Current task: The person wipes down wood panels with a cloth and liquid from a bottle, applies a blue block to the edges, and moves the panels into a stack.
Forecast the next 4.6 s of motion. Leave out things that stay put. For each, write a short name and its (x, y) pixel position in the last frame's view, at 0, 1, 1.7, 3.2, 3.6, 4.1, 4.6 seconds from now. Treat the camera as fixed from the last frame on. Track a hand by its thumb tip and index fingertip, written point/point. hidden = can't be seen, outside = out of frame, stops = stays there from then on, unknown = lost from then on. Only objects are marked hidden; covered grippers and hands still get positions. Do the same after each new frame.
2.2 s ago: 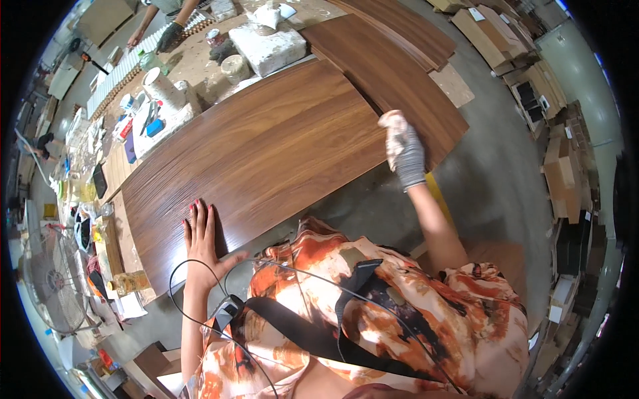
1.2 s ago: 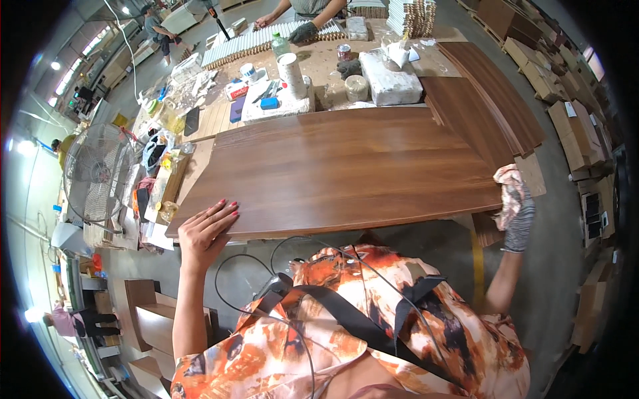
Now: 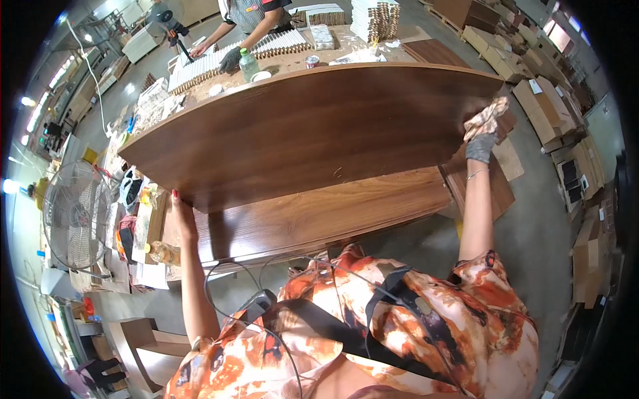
brown wood-grain panel: (319, 130) (327, 186) (324, 185) (337, 161) (337, 161) (343, 164) (338, 169)
crumpled peach patterned cloth: (485, 119) (422, 146) (445, 144) (228, 235) (258, 188) (423, 165) (422, 170)
left hand: (171, 192)/(179, 181) (196, 207)/(191, 212) (184, 217)/(174, 217) (172, 283)/(174, 269) (195, 248)/(199, 235) (250, 198)/(239, 180) (243, 205)/(232, 186)
right hand: (489, 113)/(485, 110) (424, 140)/(424, 145) (459, 134)/(448, 131) (243, 256)/(224, 238) (260, 201)/(250, 191) (403, 176)/(405, 160) (418, 167)/(418, 159)

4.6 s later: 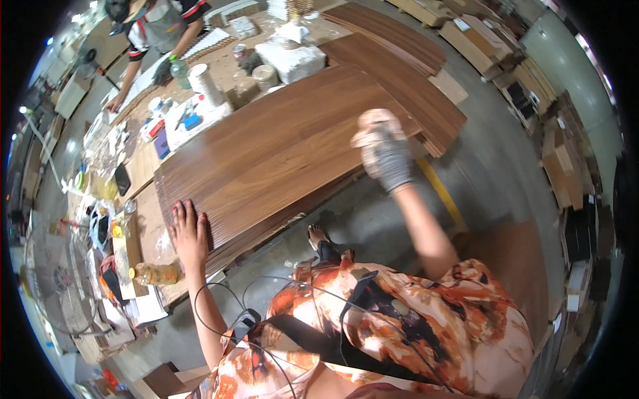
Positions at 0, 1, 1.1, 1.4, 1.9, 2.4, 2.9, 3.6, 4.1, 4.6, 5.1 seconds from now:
brown wood-grain panel: (285, 155) (279, 161) (279, 161) (279, 161) (279, 161) (279, 161) (279, 161) (279, 161) (279, 161) (287, 164) (285, 169)
crumpled peach patterned cloth: (374, 135) (234, 193) (235, 191) (230, 194) (233, 188) (235, 203) (202, 310) (166, 291) (216, 209) (233, 215) (221, 225)
small metal scraper blade: hidden hidden hidden hidden hidden (158, 129) (193, 183) (305, 165) (372, 151) (380, 153) (380, 155)
left hand: (202, 217)/(186, 201) (235, 205)/(217, 187) (237, 203)/(218, 186) (234, 206)/(215, 189) (235, 201)/(216, 183) (232, 214)/(221, 205) (185, 316)/(189, 313) (151, 301)/(154, 298) (242, 235)/(208, 208) (236, 253)/(227, 224) (222, 258)/(216, 234)
right hand: (369, 133)/(367, 124) (189, 120)/(190, 112) (193, 118)/(194, 108) (192, 116)/(194, 113) (196, 107)/(201, 104) (163, 129)/(167, 130) (199, 183)/(203, 179) (304, 174)/(312, 175) (373, 155)/(378, 162) (383, 157)/(388, 165) (384, 161)/(387, 169)

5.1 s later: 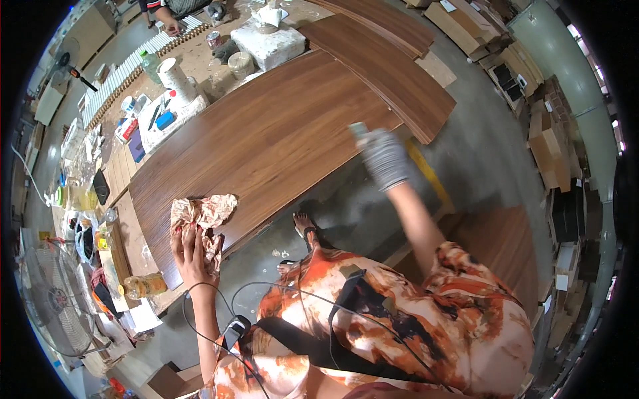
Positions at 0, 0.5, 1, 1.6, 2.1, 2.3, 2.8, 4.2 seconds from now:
small metal scraper blade: (358, 131) (366, 119) (241, 189) (294, 83) (284, 84) (312, 55) (322, 48) (310, 106)
right hand: (363, 137)/(367, 145) (369, 127)/(371, 133) (255, 191)/(258, 190) (293, 84)/(305, 91) (293, 83)/(298, 90) (316, 58)/(319, 62) (324, 48)/(328, 55) (321, 106)/(323, 104)

